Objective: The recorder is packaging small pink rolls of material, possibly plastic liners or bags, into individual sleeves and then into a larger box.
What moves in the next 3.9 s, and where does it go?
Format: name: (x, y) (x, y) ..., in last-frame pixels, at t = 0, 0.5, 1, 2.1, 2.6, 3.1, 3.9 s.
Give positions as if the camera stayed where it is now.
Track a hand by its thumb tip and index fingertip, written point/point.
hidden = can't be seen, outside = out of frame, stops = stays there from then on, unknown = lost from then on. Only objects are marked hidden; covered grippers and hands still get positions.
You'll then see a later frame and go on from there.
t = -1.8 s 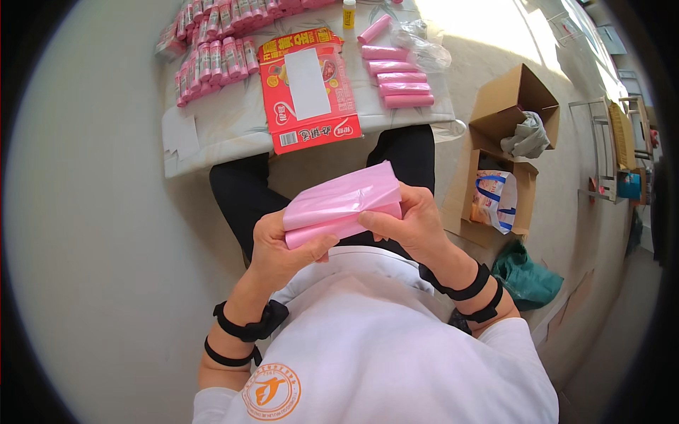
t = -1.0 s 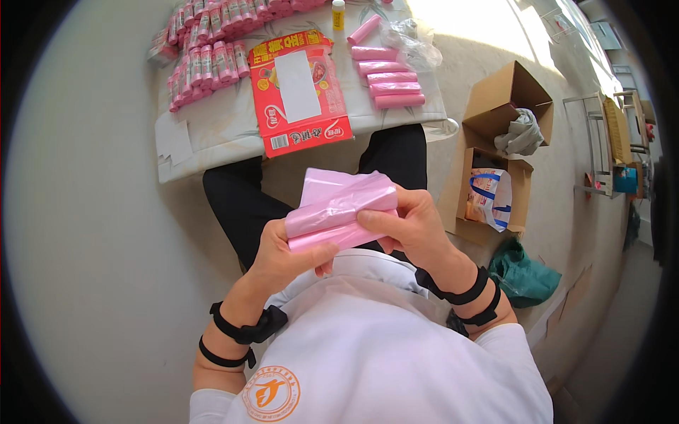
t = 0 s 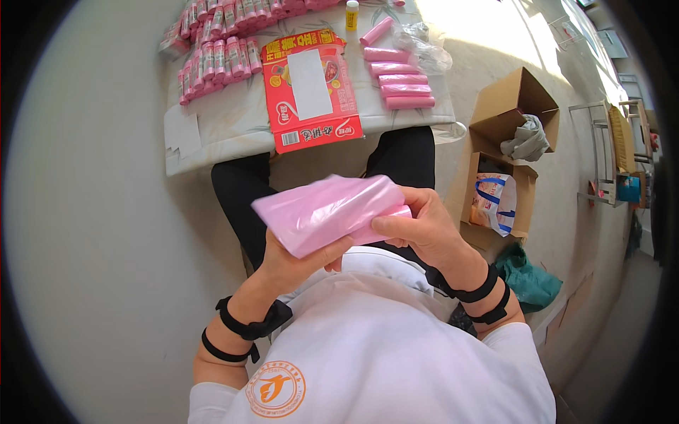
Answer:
pink plastic bag roll: (339, 217) (350, 206) (344, 205) (351, 207) (337, 218) (338, 205) (336, 192)
left hand: (350, 242)/(349, 220) (340, 231)/(342, 218) (344, 229)/(346, 217) (338, 231)/(342, 216) (321, 226)/(324, 216) (321, 203)/(325, 202) (317, 187)/(324, 187)
right hand: (377, 224)/(367, 208) (380, 225)/(373, 199) (380, 217)/(370, 203) (376, 227)/(371, 207) (381, 211)/(379, 200) (369, 228)/(362, 172) (368, 234)/(371, 191)

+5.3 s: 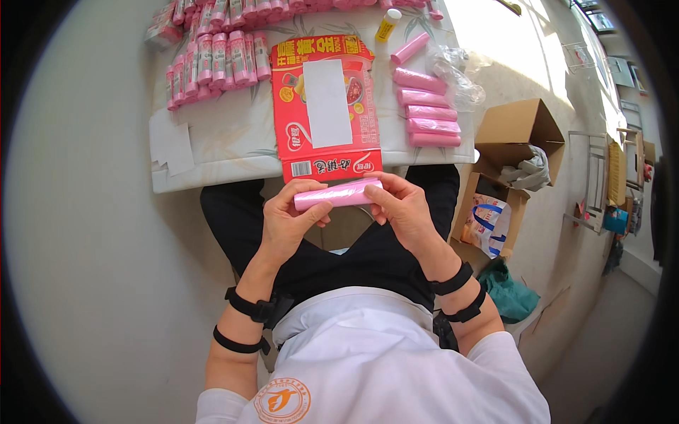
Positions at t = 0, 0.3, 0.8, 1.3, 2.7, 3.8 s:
pink plastic bag roll: (337, 195) (331, 159) (332, 133) (331, 134) (331, 129) (334, 125)
left hand: (329, 205)/(326, 189) (321, 167)/(318, 152) (318, 138)/(315, 128) (320, 137)/(313, 132) (323, 138)/(333, 131) (325, 131)/(329, 124)
right hand: (371, 190)/(366, 183) (360, 157)/(358, 147) (356, 129)/(357, 124) (356, 128)/(360, 118) (334, 148)/(344, 147) (357, 141)/(357, 143)

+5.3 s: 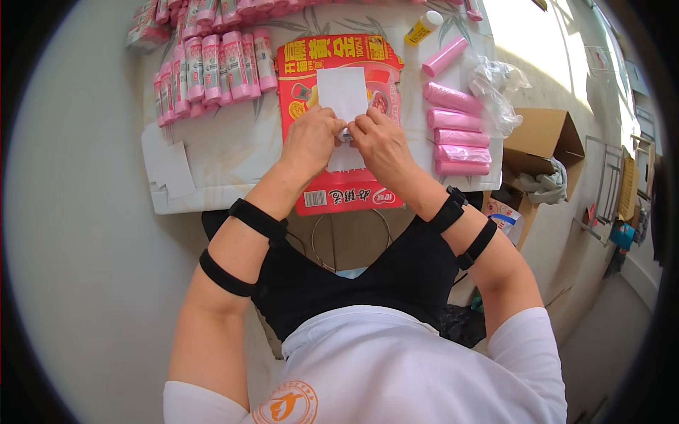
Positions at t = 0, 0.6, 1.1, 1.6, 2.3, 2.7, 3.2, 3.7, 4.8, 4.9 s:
pink plastic bag roll: (346, 135) (337, 131) (443, 74) (511, 261) (283, 359) (305, 396) outside outside outside outside
paper label with pink print and white back: (343, 101) (338, 110) (425, 70) (498, 276) (328, 327) (347, 383) (411, 412) (412, 398) outside outside
left hand: (334, 138)/(341, 126) (354, 175)/(349, 150) (360, 171)/(348, 149) (457, 357)/(449, 319) (354, 367)/(361, 316) (340, 383)/(372, 328) outside/(450, 413) outside outside outside
right hand: (359, 140)/(358, 133) (357, 131)/(355, 125) (434, 90)/(428, 85) (459, 282)/(495, 259) (368, 355)/(402, 370) (407, 396)/(444, 414) outside/(414, 400) outside/(415, 375) outside/(430, 420) outside

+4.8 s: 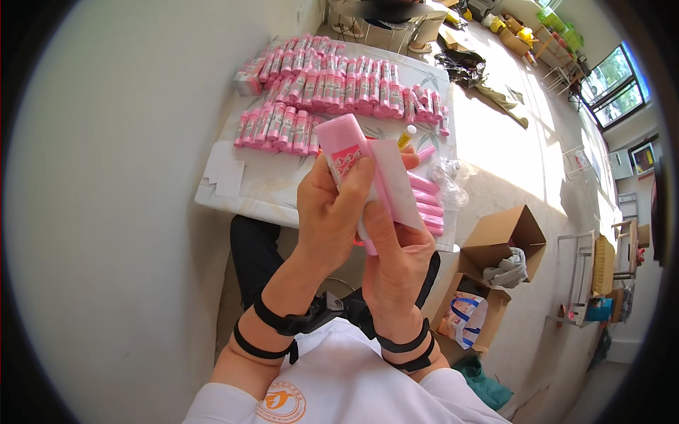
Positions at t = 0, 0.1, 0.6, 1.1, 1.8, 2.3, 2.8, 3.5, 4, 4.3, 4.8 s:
pink plastic bag roll: (351, 170) (354, 168) (352, 169) (365, 170) (371, 169) (362, 171) (353, 175) (362, 183) (346, 189) (345, 190) (348, 198)
paper label with pink print and white back: (377, 182) (379, 181) (377, 180) (377, 186) (382, 187) (392, 193) (383, 193) (397, 203) (374, 204) (377, 203) (357, 217)
left hand: (363, 155)/(386, 146) (365, 154)/(388, 145) (364, 156)/(389, 153) (367, 170)/(403, 158) (385, 171)/(416, 169) (380, 173)/(420, 166) (368, 179)/(400, 166) (381, 193)/(408, 176) (362, 190)/(385, 173) (358, 194)/(383, 171) (363, 205)/(395, 186)
right hand: (374, 207)/(385, 177) (373, 208)/(379, 181) (376, 206)/(382, 174) (381, 222)/(394, 191) (380, 225)/(402, 198) (382, 223)/(416, 182) (381, 214)/(399, 185) (388, 222)/(410, 189) (379, 219)/(388, 199) (379, 218)/(387, 186) (372, 231)/(381, 217)

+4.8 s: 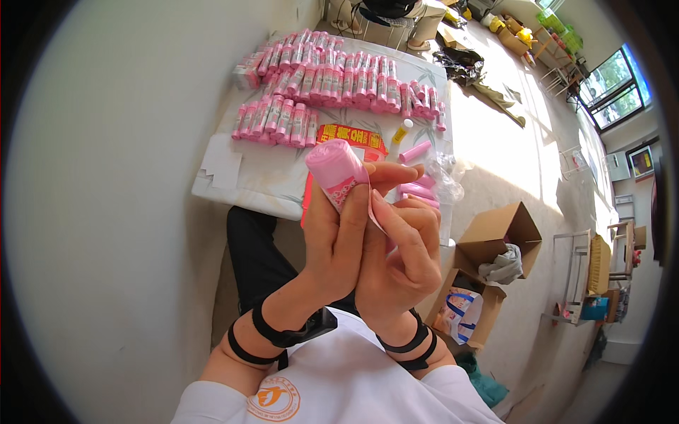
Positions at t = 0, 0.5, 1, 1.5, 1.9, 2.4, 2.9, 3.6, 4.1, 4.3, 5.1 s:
pink plastic bag roll: (343, 180) (353, 190) (364, 188) (387, 204) (388, 195) (399, 194) (398, 193) (418, 209) (425, 213) (425, 213) (431, 197)
paper label with pink print and white back: (351, 198) (362, 206) (372, 202) (394, 222) (394, 214) (404, 207) (400, 205) (419, 219) (425, 222) (424, 222) (434, 210)
left hand: (357, 185)/(388, 169) (350, 188)/(412, 175) (369, 180)/(415, 171) (394, 193)/(429, 187) (388, 187)/(426, 194) (409, 189)/(444, 188) (425, 214)/(434, 188) (459, 252)/(446, 197) (468, 266)/(447, 197) (470, 266)/(451, 201) (429, 161)/(454, 190)
right hand: (366, 215)/(375, 198) (348, 268)/(377, 212) (345, 275)/(385, 204) (394, 290)/(432, 209) (376, 301)/(410, 223) (375, 291)/(413, 216) (377, 286)/(409, 208) (371, 287)/(420, 230) (369, 311)/(418, 240) (372, 274)/(424, 235) (381, 270)/(409, 234)

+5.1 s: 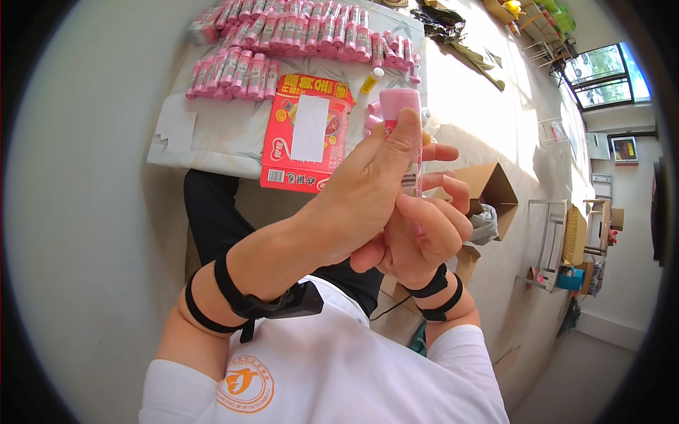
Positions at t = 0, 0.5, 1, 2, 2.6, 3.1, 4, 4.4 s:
pink plastic bag roll: (406, 148) (444, 145) (435, 117) (352, 122) (327, 170) (300, 201) (327, 208) (315, 208)
paper label with pink print and white back: (410, 164) (443, 162) (436, 129) (352, 125) (326, 182) (301, 209) (327, 215) (313, 213)
left hand: (404, 102)/(434, 142) (426, 63)/(473, 157) (383, 28)/(459, 139) (305, 39)/(371, 125) (282, 113)/(334, 193) (272, 156)/(311, 213) (304, 158)/(335, 216) (291, 160)/(321, 211)
right hand: (345, 237)/(378, 193) (386, 208)/(408, 224) (410, 192)/(424, 181) (304, 309)/(309, 296) (295, 311)/(294, 303) (297, 304)/(296, 303) (301, 310)/(301, 312) (302, 320)/(300, 319)

